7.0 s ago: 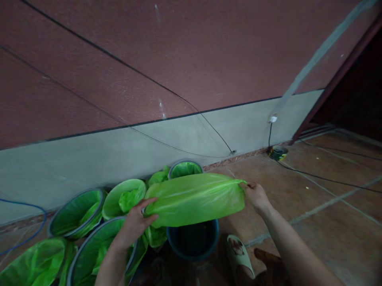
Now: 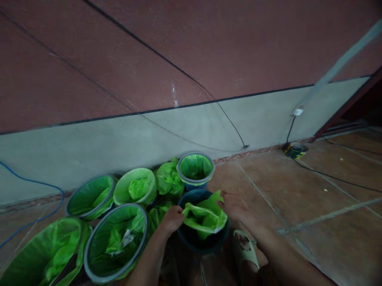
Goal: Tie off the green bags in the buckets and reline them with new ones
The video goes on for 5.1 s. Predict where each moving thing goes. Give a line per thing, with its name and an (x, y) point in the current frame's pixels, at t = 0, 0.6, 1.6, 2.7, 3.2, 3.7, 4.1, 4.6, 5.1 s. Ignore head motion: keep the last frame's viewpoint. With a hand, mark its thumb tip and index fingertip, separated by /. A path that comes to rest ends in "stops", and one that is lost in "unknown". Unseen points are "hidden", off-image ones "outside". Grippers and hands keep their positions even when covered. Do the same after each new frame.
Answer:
green plastic bag: (204, 216) (208, 223) (209, 232) (213, 232) (209, 231) (204, 230) (205, 233) (206, 236) (203, 233)
left hand: (182, 218)/(183, 221) (169, 216)/(173, 213) (185, 198)/(188, 198) (186, 200)/(187, 200) (180, 200)/(181, 202) (183, 198)/(186, 197) (180, 201)/(185, 199) (184, 202)/(187, 200) (181, 200)/(182, 199)
right hand: (216, 202)/(218, 200) (221, 200)/(219, 202) (216, 208)/(211, 198) (210, 205)/(206, 193) (225, 190)/(222, 193) unknown

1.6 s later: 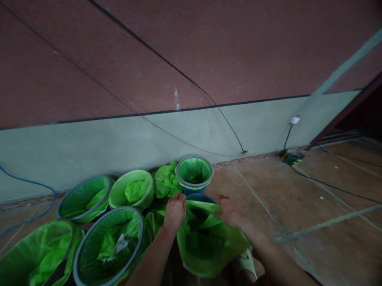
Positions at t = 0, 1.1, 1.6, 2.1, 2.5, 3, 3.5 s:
left hand: (184, 202)/(187, 203) (185, 204)/(186, 204) (178, 204)/(180, 207) (182, 202)/(185, 202) (179, 206)/(184, 203) (183, 206)/(186, 204) (180, 204)/(180, 203)
right hand: (215, 213)/(211, 203) (209, 210)/(205, 197) (224, 195)/(221, 198) unknown

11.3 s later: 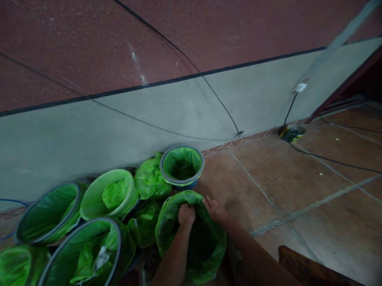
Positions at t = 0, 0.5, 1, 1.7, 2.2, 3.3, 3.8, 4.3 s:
green plastic bag: (194, 237) (193, 237) (196, 240) (200, 231) (202, 233) stops
dark blue bucket: (193, 240) (191, 239) (195, 242) (200, 235) stops
right hand: (204, 200)/(202, 198) (204, 196)/(202, 192) (191, 198)/(190, 199) (211, 193)/(211, 189) (206, 195)/(203, 195) (218, 209)/(223, 205) (202, 193)/(200, 195) (202, 187)/(201, 187)

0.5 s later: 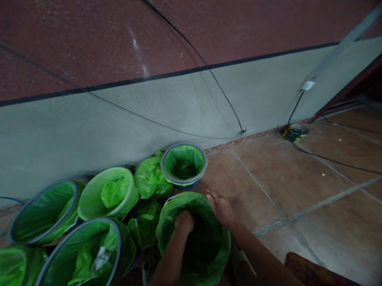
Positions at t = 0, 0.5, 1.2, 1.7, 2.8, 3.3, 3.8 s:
green plastic bag: (196, 238) (199, 241) (204, 233) (206, 235) stops
dark blue bucket: (195, 241) (199, 244) (203, 237) stops
left hand: (194, 218)/(193, 220) (182, 201)/(183, 197) (180, 191)/(179, 188) (181, 201)/(185, 203) (183, 198)/(175, 188) (181, 201)/(186, 199) (188, 199)/(190, 197)
right hand: (207, 197)/(206, 192) (194, 198)/(193, 199) (216, 194)/(215, 189) (210, 195)/(206, 195) (222, 210)/(226, 205) (206, 193)/(203, 195) (206, 187)/(204, 187)

